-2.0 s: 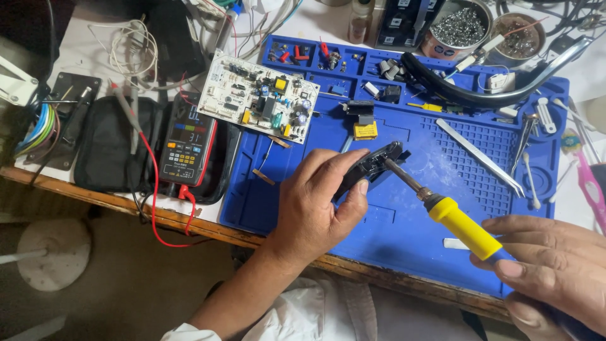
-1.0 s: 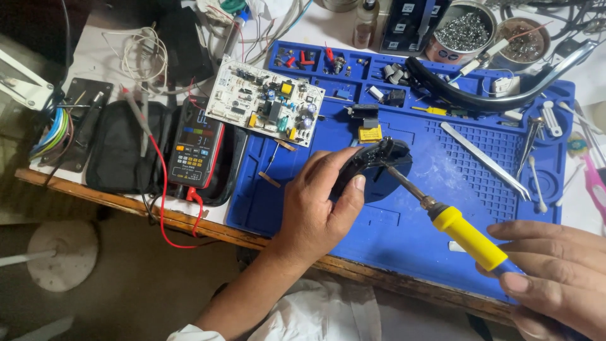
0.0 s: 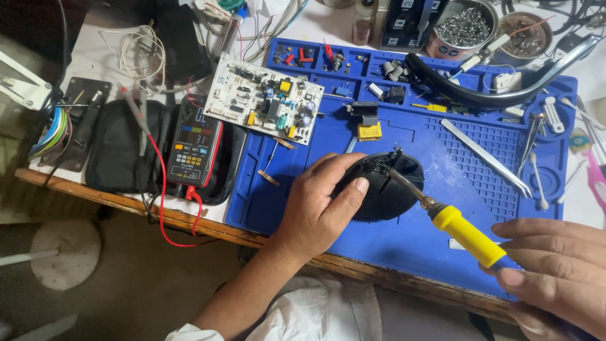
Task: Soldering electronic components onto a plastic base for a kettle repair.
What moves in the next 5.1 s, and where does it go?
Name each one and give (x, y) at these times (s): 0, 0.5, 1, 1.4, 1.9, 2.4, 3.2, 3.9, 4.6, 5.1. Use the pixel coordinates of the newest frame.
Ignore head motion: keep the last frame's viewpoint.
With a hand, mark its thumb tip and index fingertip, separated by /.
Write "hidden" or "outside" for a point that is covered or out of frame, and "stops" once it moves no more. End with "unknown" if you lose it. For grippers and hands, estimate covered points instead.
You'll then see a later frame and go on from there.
black round plastic kettle part: (381, 185) (382, 185) (385, 186) (395, 180) (398, 168) (399, 167) (396, 166) (396, 169) stops
soldering iron with yellow and blue handle: (457, 226) (452, 225) (469, 237) (468, 231) (465, 237) (457, 228) (466, 234) (472, 233) stops
left hand: (361, 182)/(368, 159) (364, 185)/(370, 159) (361, 184)/(365, 157) (362, 181)/(368, 165) (372, 191)/(361, 167) (382, 196)/(363, 173) (388, 199)/(367, 182) (393, 200)/(368, 187) (395, 202)/(370, 190) (396, 202)/(371, 192)
right hand: (511, 313)/(494, 269) (497, 305)/(480, 264) (532, 340)/(516, 285) (519, 328)/(514, 275) (521, 339)/(510, 284) (495, 322)/(491, 275) (509, 340)/(504, 278) (513, 328)/(510, 273) (514, 339)/(512, 275) outside/(511, 279)

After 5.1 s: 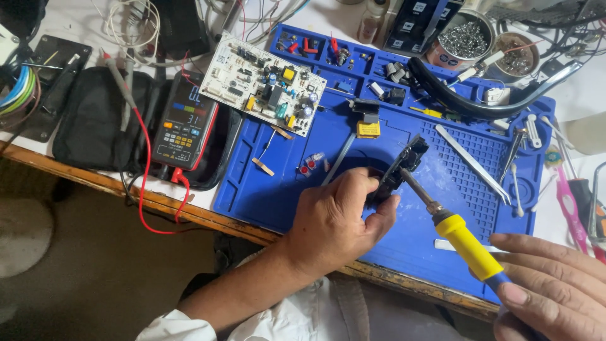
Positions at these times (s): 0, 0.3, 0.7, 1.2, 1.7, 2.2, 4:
soldering iron with yellow and blue handle: (460, 237) (462, 238) (461, 239) (463, 238) (459, 242) (475, 261) (527, 255)
left hand: (394, 199)/(372, 188) (394, 199)/(371, 185) (393, 200)/(370, 187) (393, 199)/(371, 187) (391, 196)/(369, 185) (376, 194)/(399, 151) (371, 196)/(364, 134)
right hand: outside/(497, 278) outside/(500, 282) outside/(498, 281) (492, 339)/(502, 280) outside/(499, 286) (527, 328)/(505, 301) (539, 284)/(524, 270)

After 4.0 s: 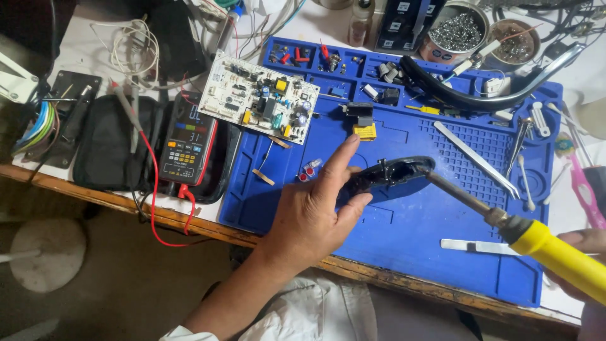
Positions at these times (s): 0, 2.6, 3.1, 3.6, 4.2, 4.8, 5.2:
black round plastic kettle part: (390, 177) (357, 259) (360, 253) (359, 250) stops
soldering iron with yellow and blue handle: (547, 249) hidden hidden (533, 244) (452, 311) (448, 307) (454, 312)
left hand: (367, 199)/(352, 139) (337, 299)/(385, 236) (372, 316)/(363, 258) (372, 288)/(361, 255) (361, 294)/(357, 254) stops

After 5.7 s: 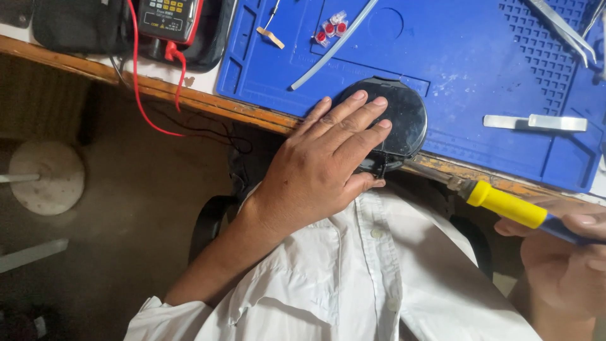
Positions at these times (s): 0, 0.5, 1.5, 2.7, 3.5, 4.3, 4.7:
soldering iron with yellow and blue handle: (493, 200) (543, 178) (528, 170) (508, 177) (509, 176) stops
right hand: (599, 257)/(567, 220) (558, 182)/(539, 188) (572, 189)/(537, 180) (520, 187)/(527, 175) (534, 189)/(528, 176) (529, 187)/(530, 177) (528, 186)/(534, 173)

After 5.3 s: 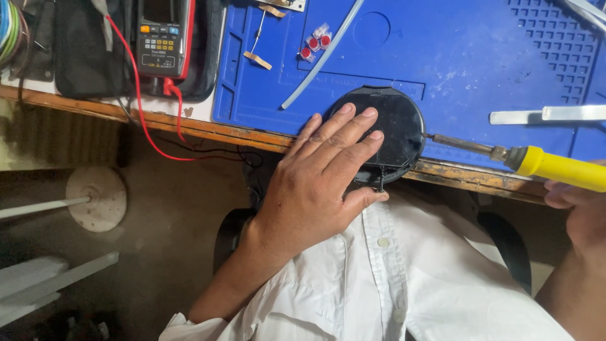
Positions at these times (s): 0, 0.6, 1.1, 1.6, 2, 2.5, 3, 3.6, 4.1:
right hand: (574, 179)/(579, 156) (561, 175)/(571, 164) (573, 177)/(572, 162) (564, 175)/(571, 155) (584, 176)/(573, 162) (567, 175)/(571, 159) (584, 179)/(580, 160) (571, 173)/(570, 161) (569, 175)/(574, 160)

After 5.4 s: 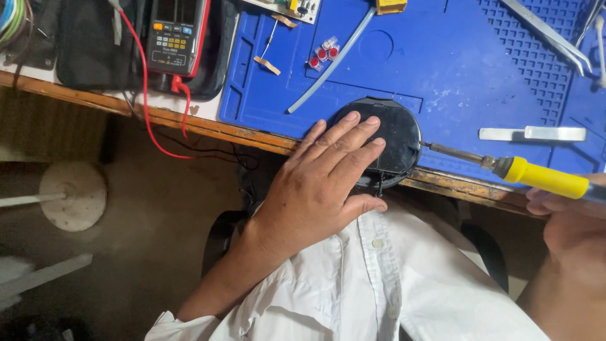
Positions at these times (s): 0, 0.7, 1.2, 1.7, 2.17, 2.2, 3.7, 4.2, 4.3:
black round plastic kettle part: (377, 143) (385, 138) (388, 131) (386, 135) (382, 139) (381, 139) (391, 129) (393, 124) (393, 124)
soldering iron with yellow and blue handle: (531, 174) (551, 172) (567, 164) (565, 160) (571, 156) (570, 156) (522, 166) (486, 190) (480, 191)
left hand: (387, 205)/(379, 146) (365, 180)/(377, 136) (368, 184)/(387, 122) (372, 177)/(383, 126) (372, 173)/(383, 126) (373, 173)/(383, 126) (397, 176)/(391, 137) stops
right hand: (587, 194)/(553, 179) outside/(593, 187) outside outside outside outside outside/(573, 166) (582, 220)/(556, 201) (575, 225)/(551, 202)

